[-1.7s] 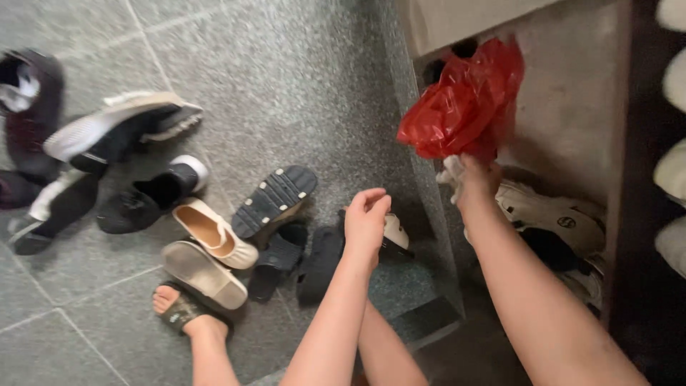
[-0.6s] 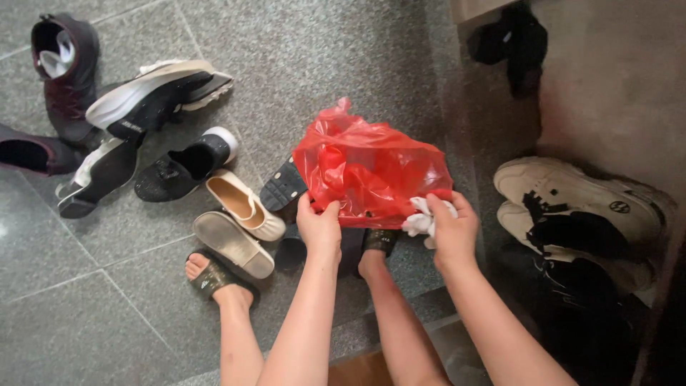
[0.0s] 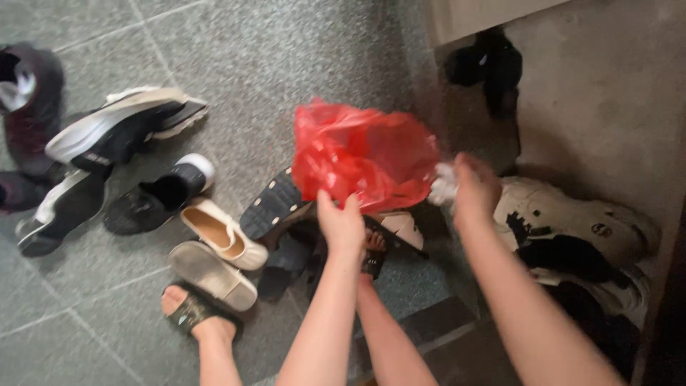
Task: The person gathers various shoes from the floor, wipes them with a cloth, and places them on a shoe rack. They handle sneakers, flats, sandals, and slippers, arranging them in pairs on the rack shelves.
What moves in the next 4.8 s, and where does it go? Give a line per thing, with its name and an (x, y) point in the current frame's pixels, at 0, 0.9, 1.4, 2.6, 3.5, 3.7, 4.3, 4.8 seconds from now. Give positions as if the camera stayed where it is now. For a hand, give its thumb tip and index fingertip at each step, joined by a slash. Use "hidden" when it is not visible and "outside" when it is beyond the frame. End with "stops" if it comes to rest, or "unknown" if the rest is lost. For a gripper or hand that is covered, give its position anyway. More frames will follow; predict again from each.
red plastic bag: (362, 155) (384, 127) (351, 120) (316, 7) (344, 23) (327, 29) (282, 82) (307, 74)
white cloth: (443, 184) (464, 117) (368, 186) (395, 130) (346, 143) (393, 133) (444, 120) (349, 103)
black socks: (488, 66) (478, 75) (338, 162) (339, 1) hidden hidden hidden hidden
left hand: (353, 198)/(336, 185) (381, 162)/(363, 153) (345, 189)/(329, 171) (338, 42)/(298, 29) (324, 137)/(317, 128) (350, 143)/(343, 134) (397, 148)/(390, 139) (309, 132)/(282, 127)
right hand: (453, 162)/(454, 158) (472, 96)/(492, 88) (355, 183)/(355, 161) (383, 106)/(390, 87) (344, 125)/(350, 114) (388, 124)/(397, 114) (444, 107)/(453, 96) (357, 87)/(352, 70)

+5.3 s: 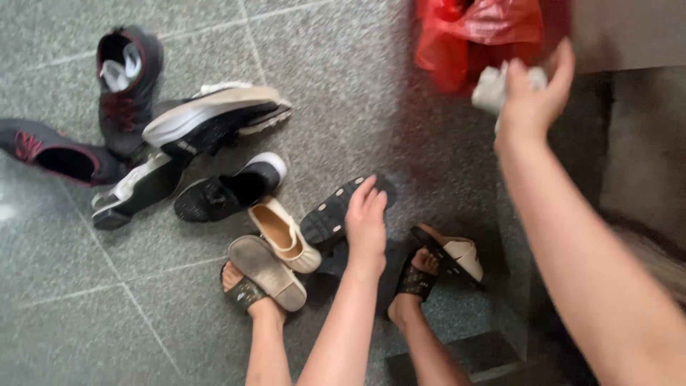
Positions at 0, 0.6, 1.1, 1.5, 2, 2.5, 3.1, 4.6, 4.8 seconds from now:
red plastic bag: (477, 38) (477, 94) stops
white cloth: (498, 86) (387, 193) (308, 269) (402, 242) (387, 255) (380, 239) (491, 262) (680, 268) outside
cream strap flat shoe: (284, 235) (268, 228) (300, 236) (300, 236) (301, 234) (303, 230) (448, 200) outside outside
cream strap flat shoe: (267, 272) (259, 270) (250, 300) (349, 251) (367, 223) (358, 223) (535, 241) (618, 225) (623, 223)
left hand: (380, 197)/(371, 180) (244, 257)/(215, 254) (293, 296)/(242, 283) (368, 267)/(346, 241) (306, 241)/(301, 230) (322, 223)/(311, 218) (446, 236)/(444, 232) (680, 236)/outside (680, 235)/(685, 233)
right hand: (508, 68)/(555, 45) (277, 264)/(272, 246) (303, 257)/(303, 241) (388, 233)/(392, 221) (392, 236)/(394, 231) (380, 227)/(375, 228) (499, 241)/(507, 247) outside outside

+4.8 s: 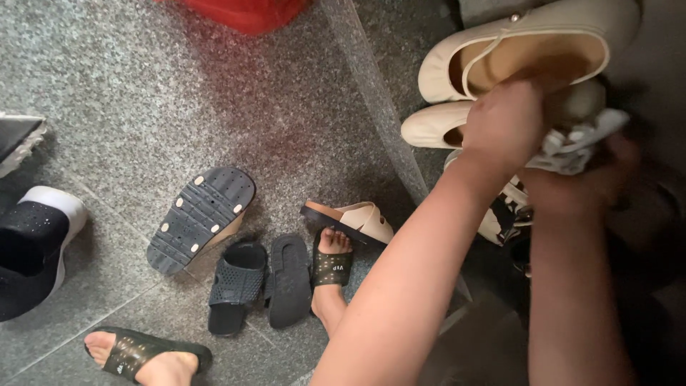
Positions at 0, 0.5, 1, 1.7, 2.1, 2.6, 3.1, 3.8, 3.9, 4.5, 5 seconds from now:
white cloth: (573, 145) (574, 140) (545, 173) (574, 121) (573, 129) (576, 135) outside hidden hidden hidden (103, 372)
cream strap flat shoe: (525, 51) (529, 54) (542, 47) (526, 55) (515, 58) outside stops
cream strap flat shoe: (461, 123) (463, 119) (528, 113) (518, 125) (512, 127) (553, 60) stops
left hand: (522, 119)/(533, 113) (549, 110)/(561, 105) (454, 122)/(445, 98) (439, 134)/(435, 104) (442, 130)/(437, 116) (427, 140)/(409, 108) outside/(176, 339) unknown
right hand: (601, 128)/(586, 101) (609, 125)/(592, 126) (573, 134)/(578, 121) (611, 75)/(621, 48) (593, 63)/(614, 25) (578, 88)/(622, 48) outside/(211, 335) unknown

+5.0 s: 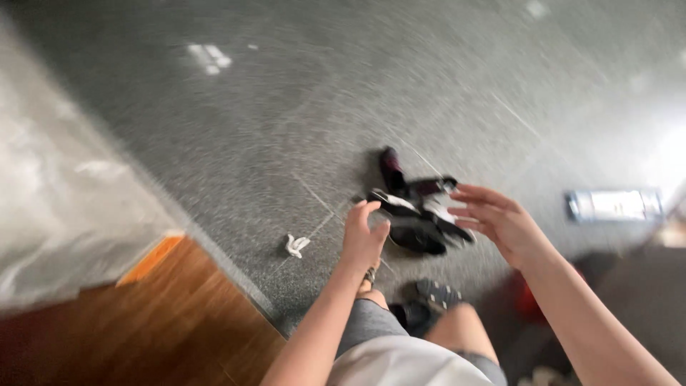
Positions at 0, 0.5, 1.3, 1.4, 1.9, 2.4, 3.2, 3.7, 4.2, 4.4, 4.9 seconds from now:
white slingback sandal: (391, 203) (391, 203) (391, 203) (391, 203) (387, 221) (400, 207) (396, 214) (404, 208) (424, 211) (441, 222) (485, 269)
black sneaker with white sole: (448, 223) (448, 223) (448, 223) (448, 223) (443, 230) (420, 269) stops
small white bow: hidden hidden hidden hidden (403, 219) (403, 219) (398, 215) (410, 217) (420, 215) (436, 231) (470, 281)
left hand: (389, 222)/(379, 205) (453, 230)/(448, 217) (403, 225)/(395, 235) (395, 224)/(388, 232) (381, 220)/(372, 225) (395, 212)/(391, 209) (394, 215)/(384, 203) (401, 208)/(391, 200) (423, 208)/(416, 204) (438, 220)/(434, 217) (484, 261)/(487, 259)
right hand: (469, 210)/(460, 190) (545, 243)/(540, 229) (455, 250)/(458, 244) (444, 246)/(448, 239) (433, 238)/(444, 219) (426, 237)/(423, 233) (406, 218)/(405, 218) (416, 223)/(417, 223) (435, 227)/(437, 222) (439, 231)/(442, 229) (470, 275)/(471, 279)

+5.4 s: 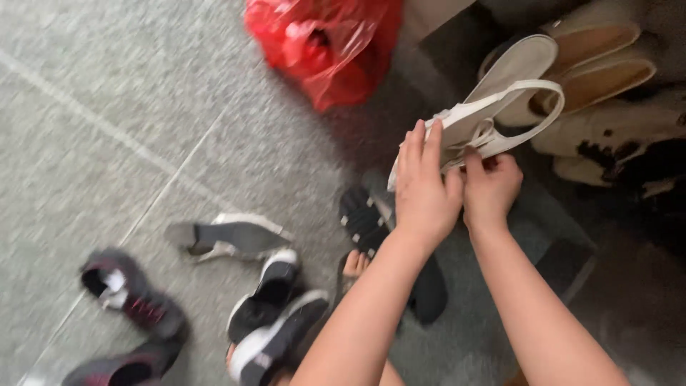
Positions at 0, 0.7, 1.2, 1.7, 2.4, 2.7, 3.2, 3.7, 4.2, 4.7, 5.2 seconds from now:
white slingback sandal: (477, 113) (515, 34) (500, 36) (527, 0) stops
white slingback sandal: (228, 237) (228, 237) (228, 237) (228, 237) (266, 232) (338, 266) outside outside hidden hidden hidden
left hand: (450, 169)/(434, 121) (472, 87)/(472, 38) (470, 90)/(472, 45) (299, 221)/(281, 204) (247, 245)/(227, 251) (330, 271)/(319, 247) outside outside unknown
right hand: (468, 148)/(474, 152) (509, 59)/(510, 60) (506, 57)/(510, 48) (323, 214)/(321, 199) (294, 262)/(274, 233) (384, 327)/(350, 282) outside unknown

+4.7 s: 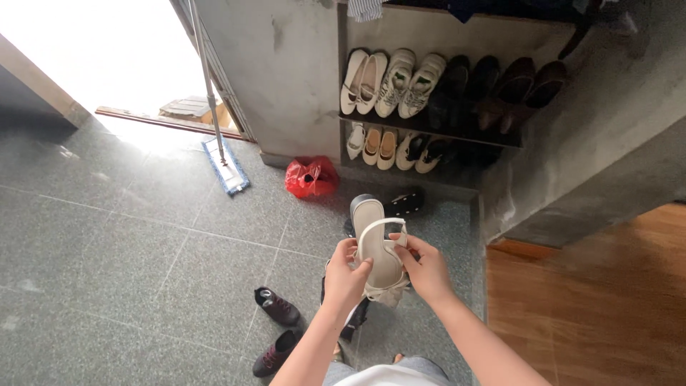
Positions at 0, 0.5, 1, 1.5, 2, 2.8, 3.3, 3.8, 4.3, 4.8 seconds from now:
white slingback sandal: (377, 249) (360, 228) (358, 192) (352, 148) (343, 141) (342, 147) hidden hidden hidden hidden
black sneaker with white sole: (330, 286) (330, 286) (330, 286) (330, 286) (330, 286) (330, 286) (330, 286) (330, 286) (339, 274) (335, 282)
black sneaker with white sole: (355, 316) (355, 316) (355, 316) (355, 316) (355, 316) (355, 316) (355, 316) (355, 316) (380, 296) (366, 284)
left hand: (370, 262)/(358, 243) (354, 241)/(342, 225) (352, 201)/(346, 193) (344, 158)/(336, 149) (346, 155)/(332, 145) (343, 162)/(330, 154) (335, 228)/(322, 224) (341, 283)/(334, 281) (340, 275)/(337, 292) (338, 287)/(335, 295)
right hand: (398, 249)/(392, 239) (377, 226)/(375, 217) (369, 189)/(365, 189) (359, 154)/(355, 154) (344, 143)/(347, 140) (351, 156)/(353, 149) (362, 214)/(362, 212) (373, 267)/(374, 268) (387, 299)/(392, 315) (375, 287)/(378, 295)

